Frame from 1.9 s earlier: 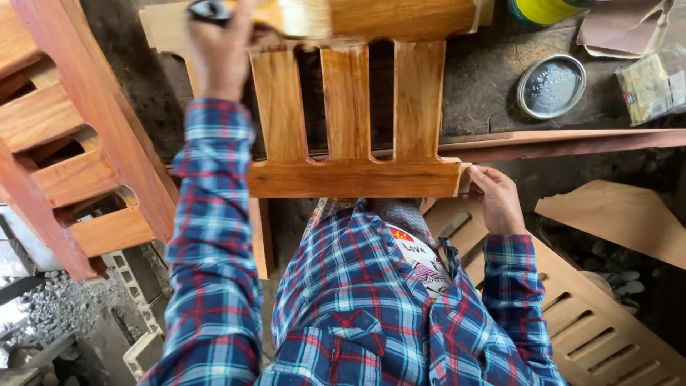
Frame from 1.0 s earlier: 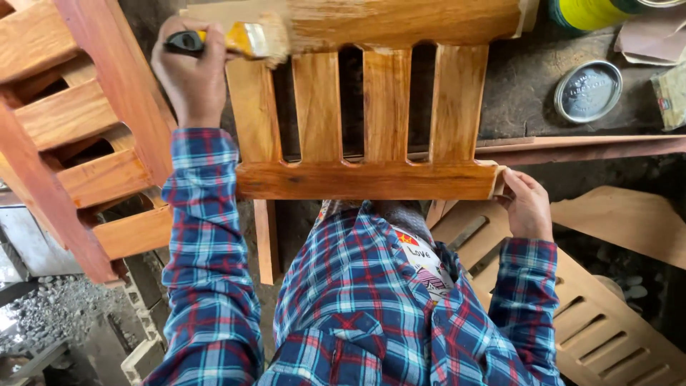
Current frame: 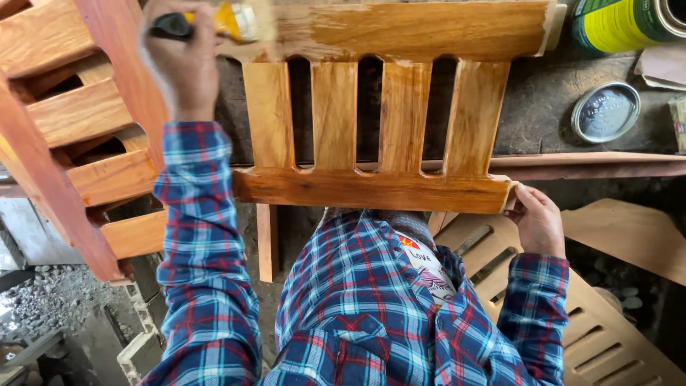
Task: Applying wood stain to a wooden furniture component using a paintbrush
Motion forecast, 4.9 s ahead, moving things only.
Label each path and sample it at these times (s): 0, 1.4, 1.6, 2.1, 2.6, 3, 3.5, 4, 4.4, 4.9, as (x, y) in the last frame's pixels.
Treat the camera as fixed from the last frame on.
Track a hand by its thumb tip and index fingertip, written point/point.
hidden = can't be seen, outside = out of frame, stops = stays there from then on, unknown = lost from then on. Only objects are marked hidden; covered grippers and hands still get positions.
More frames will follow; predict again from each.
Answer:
paintbrush with yellow and black handle: (223, 21) (166, 40) (259, 18) (205, 29) (273, 44) (154, 48) (159, 48) (165, 48) (169, 48) (331, 54)
golden wooden panel with four slats: (370, 109) (374, 111) (375, 110) (377, 112) (382, 110) (384, 106) (388, 104) (389, 104) (384, 105) (382, 102)
left hand: (209, 3)/(201, 19) (143, 24)/(141, 38) (187, 4)/(188, 18) (170, 9)/outside (254, 28)/(245, 40) (135, 33)/(130, 29) (166, 31)/(158, 49) (147, 31)/(135, 63) (135, 25)/(121, 69) (342, 56)/(337, 61)

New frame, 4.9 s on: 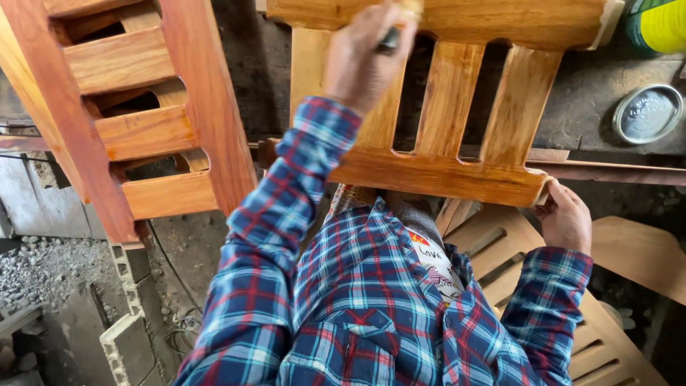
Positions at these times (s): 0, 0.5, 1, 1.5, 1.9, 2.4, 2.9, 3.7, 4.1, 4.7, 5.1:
paintbrush with yellow and black handle: (399, 19) outside outside outside (638, 9) (628, 14) (592, 28) (532, 51) (349, 31) (267, 132) (262, 135)
golden wooden panel with four slats: (415, 92) (404, 90) (415, 92) (409, 88) (412, 89) (409, 93) (403, 93) (401, 98) (402, 92) (414, 85) (419, 81)
left hand: (409, 23)/(404, 27) outside/(259, 0) outside outside (646, 0)/outside outside outside (527, 56)/(518, 66) (335, 34)/(336, 44) (257, 126)/(259, 136) (243, 131)/(245, 138)
right hand: (552, 179)/(546, 181) (549, 180)/(544, 184) (539, 184)/(533, 185) (537, 184)/(531, 186) (534, 185)/(529, 185) (530, 185)/(524, 184) (536, 184)/(531, 185) (544, 182)/(540, 187) (549, 181)/(543, 184) (564, 177)/(557, 180) (585, 171)/(574, 180)

